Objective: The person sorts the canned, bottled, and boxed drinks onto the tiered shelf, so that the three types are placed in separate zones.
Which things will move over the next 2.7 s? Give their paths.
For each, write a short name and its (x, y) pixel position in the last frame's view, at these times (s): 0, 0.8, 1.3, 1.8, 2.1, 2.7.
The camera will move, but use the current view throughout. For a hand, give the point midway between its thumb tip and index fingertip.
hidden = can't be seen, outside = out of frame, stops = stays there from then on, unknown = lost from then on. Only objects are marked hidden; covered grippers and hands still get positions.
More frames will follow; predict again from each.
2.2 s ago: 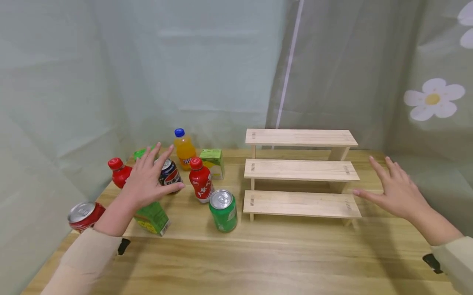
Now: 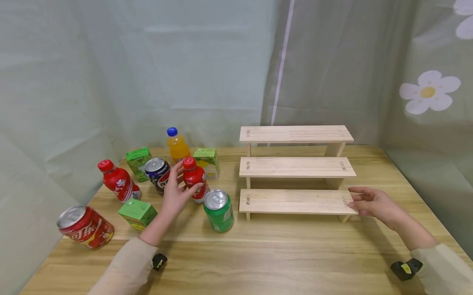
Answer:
red plastic bottle with red cap: (195, 180) (197, 180) (195, 179) (192, 160) (199, 140) (238, 109)
left hand: (184, 172) (186, 172) (184, 170) (180, 149) (185, 129) (224, 94)

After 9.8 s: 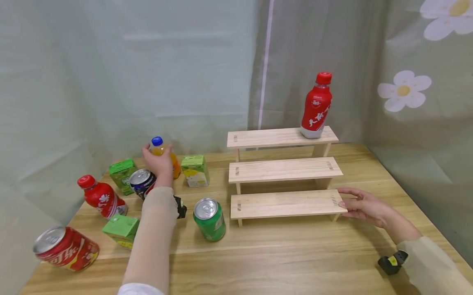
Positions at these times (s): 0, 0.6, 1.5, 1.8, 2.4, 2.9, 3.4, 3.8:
orange Fanta bottle with blue cap: (167, 159) (166, 158) (168, 158) (167, 153) (168, 140) (172, 123) (194, 110) (213, 106)
left hand: (151, 143) (154, 145) (153, 143) (153, 137) (154, 121) (159, 102) (184, 90) (203, 84)

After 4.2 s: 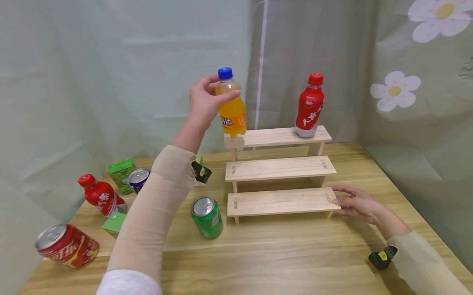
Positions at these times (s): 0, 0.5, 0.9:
orange Fanta bottle with blue cap: hidden (250, 104) (264, 108)

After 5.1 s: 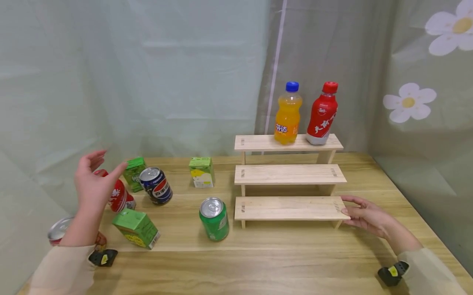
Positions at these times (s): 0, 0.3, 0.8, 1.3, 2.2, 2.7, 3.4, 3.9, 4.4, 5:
red plastic bottle with red cap: (117, 195) (117, 195) (117, 195) (117, 192) (117, 192) (109, 190) (94, 177) (112, 162) (139, 156) (177, 145)
left hand: (104, 155) (97, 163) (90, 173) (96, 184) (99, 186) (94, 182) (83, 166) (100, 151) (124, 144) (163, 133)

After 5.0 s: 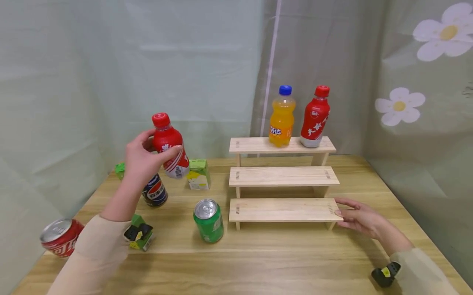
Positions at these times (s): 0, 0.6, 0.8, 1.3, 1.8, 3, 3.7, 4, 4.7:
red plastic bottle with red cap: (170, 146) (200, 130) (211, 128) (227, 123) (240, 121) (250, 118) stops
left hand: (158, 135) (191, 120) (203, 118) (220, 114) (232, 112) (242, 110) (225, 116) (217, 126) (207, 169)

